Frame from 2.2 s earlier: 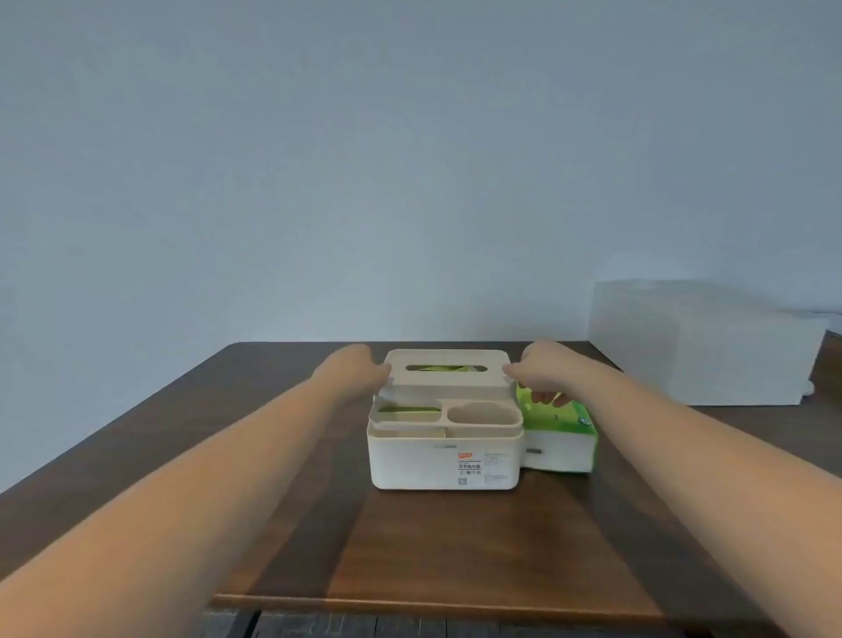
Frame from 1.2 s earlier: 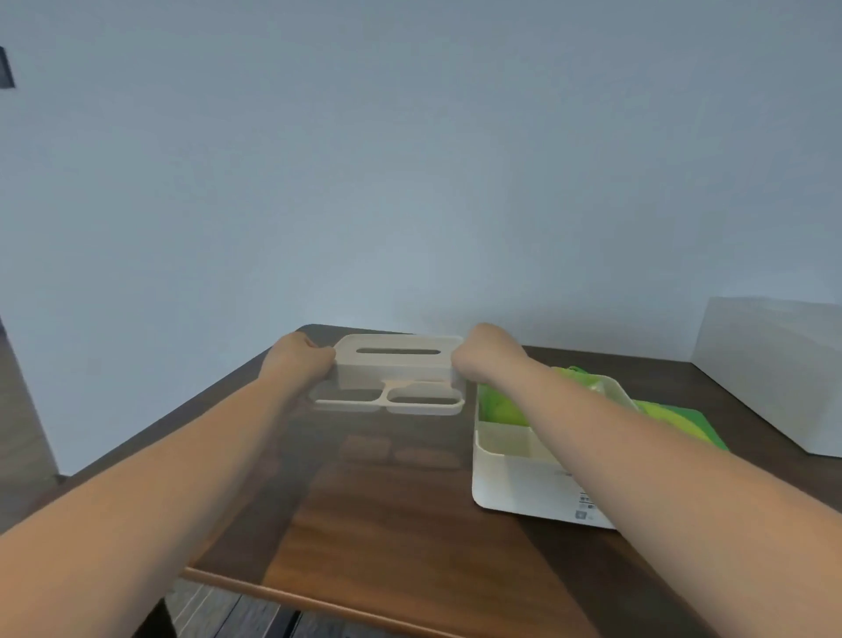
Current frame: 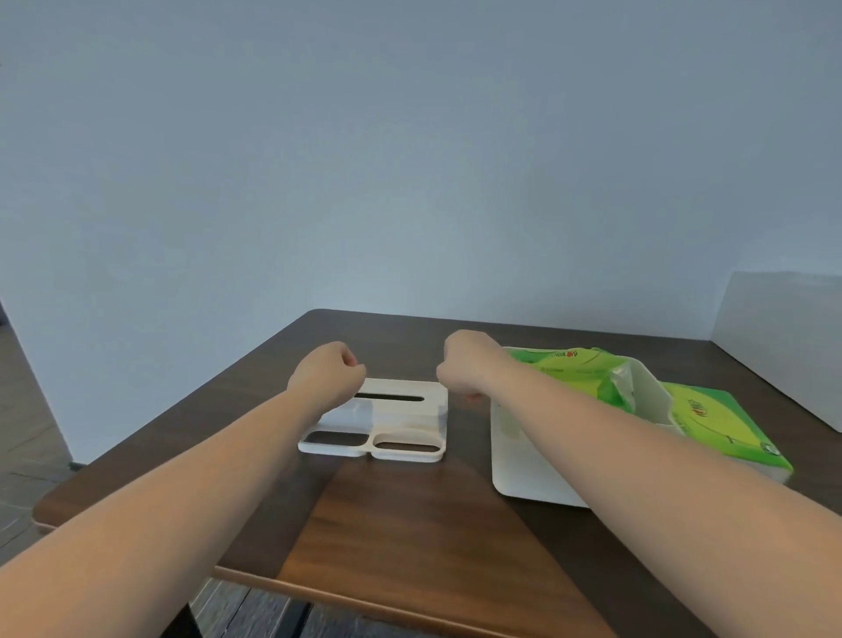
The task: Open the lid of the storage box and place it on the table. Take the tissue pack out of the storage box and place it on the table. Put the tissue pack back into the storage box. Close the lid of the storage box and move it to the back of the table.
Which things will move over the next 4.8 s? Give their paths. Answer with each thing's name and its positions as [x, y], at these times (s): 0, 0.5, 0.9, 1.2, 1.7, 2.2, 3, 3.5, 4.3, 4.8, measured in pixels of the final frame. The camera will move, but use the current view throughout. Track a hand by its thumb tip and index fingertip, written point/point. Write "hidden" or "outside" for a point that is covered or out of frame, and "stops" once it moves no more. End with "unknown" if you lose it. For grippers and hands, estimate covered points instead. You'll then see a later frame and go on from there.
white slotted storage box lid: [379, 417] [379, 417] [379, 417] [379, 417] [379, 417] [379, 417] [379, 417] [379, 417] [382, 417] [396, 367]
green tissue pack: [575, 378] [575, 378] [580, 381] [580, 381] [553, 316] [494, 349] stops
green tissue pack: [721, 431] [721, 431] [721, 431] [737, 453] [731, 435] [677, 319] [590, 386] stops
left hand: [355, 365]/[353, 371] [529, 363]/[513, 347] [536, 387]/[529, 354] [526, 372]/[520, 368] [495, 291]/[491, 300] [445, 330]/[452, 328] [437, 345]/[425, 329] [359, 372]/[348, 365] [319, 401]/[313, 406] [328, 352]/[331, 365]
right hand: [468, 372]/[461, 384] [635, 344]/[629, 334] [657, 394]/[682, 369] [647, 411]/[686, 377] [665, 409]/[689, 366] [632, 318]/[628, 253] [565, 409]/[508, 353] [527, 343]/[521, 331] [426, 409]/[436, 409] [453, 342]/[457, 332]

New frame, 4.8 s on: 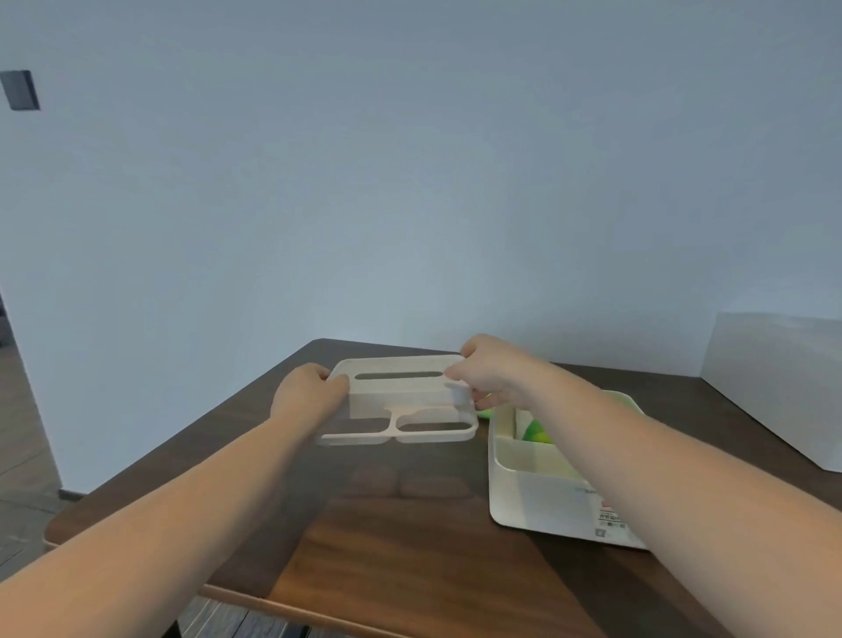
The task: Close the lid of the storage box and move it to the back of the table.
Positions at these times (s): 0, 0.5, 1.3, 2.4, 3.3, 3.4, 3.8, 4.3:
white slotted storage box lid: [399, 397] [528, 399] [566, 430] [566, 428] [565, 429] [566, 429] stops
white plastic storage box: [566, 476] [566, 476] [566, 476] [566, 476] [566, 476] [566, 476] [577, 489] [577, 490]
green tissue pack: [553, 428] [553, 428] [553, 428] [553, 428] [553, 428] [553, 428] [553, 428] [584, 416]
left hand: [335, 381]/[338, 394] [450, 371]/[456, 384] [491, 399]/[498, 402] [493, 393]/[525, 396] [499, 387]/[510, 396] [505, 386]/[503, 412] [502, 429]/[517, 444] [497, 440]/[497, 472]
right hand: [454, 374]/[457, 366] [602, 391]/[605, 393] [637, 420]/[641, 430] [649, 435]/[655, 439] [644, 425]/[649, 430] [641, 415]/[653, 433] [656, 438]/[652, 479] [652, 464]/[682, 503]

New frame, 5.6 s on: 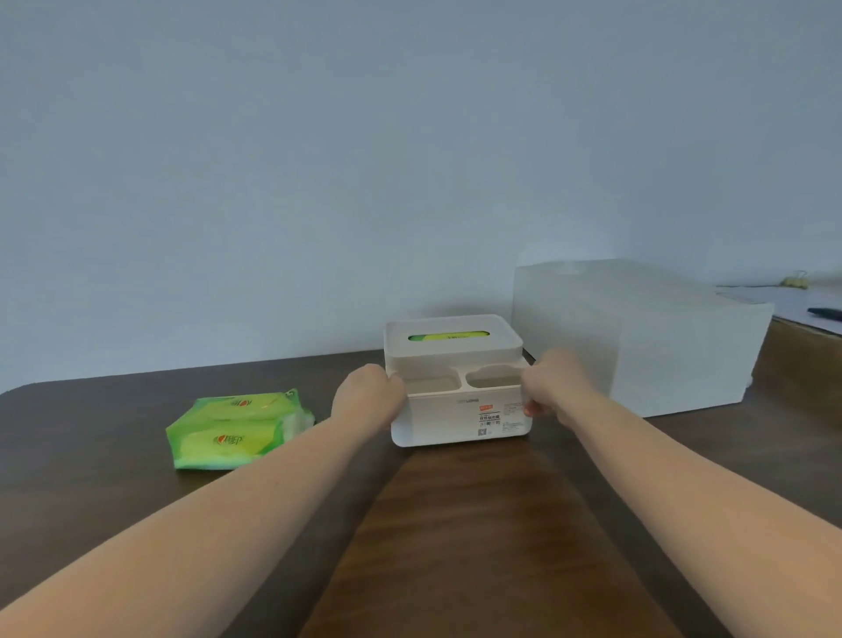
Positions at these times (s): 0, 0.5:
white slotted storage box lid: [455, 355] [482, 323]
white plastic storage box: [459, 404] [487, 365]
green tissue pack: [449, 338] [477, 311]
left hand: [387, 378]/[386, 400] [425, 351]/[430, 361]
right hand: [535, 392]/[527, 388] [547, 343]/[546, 349]

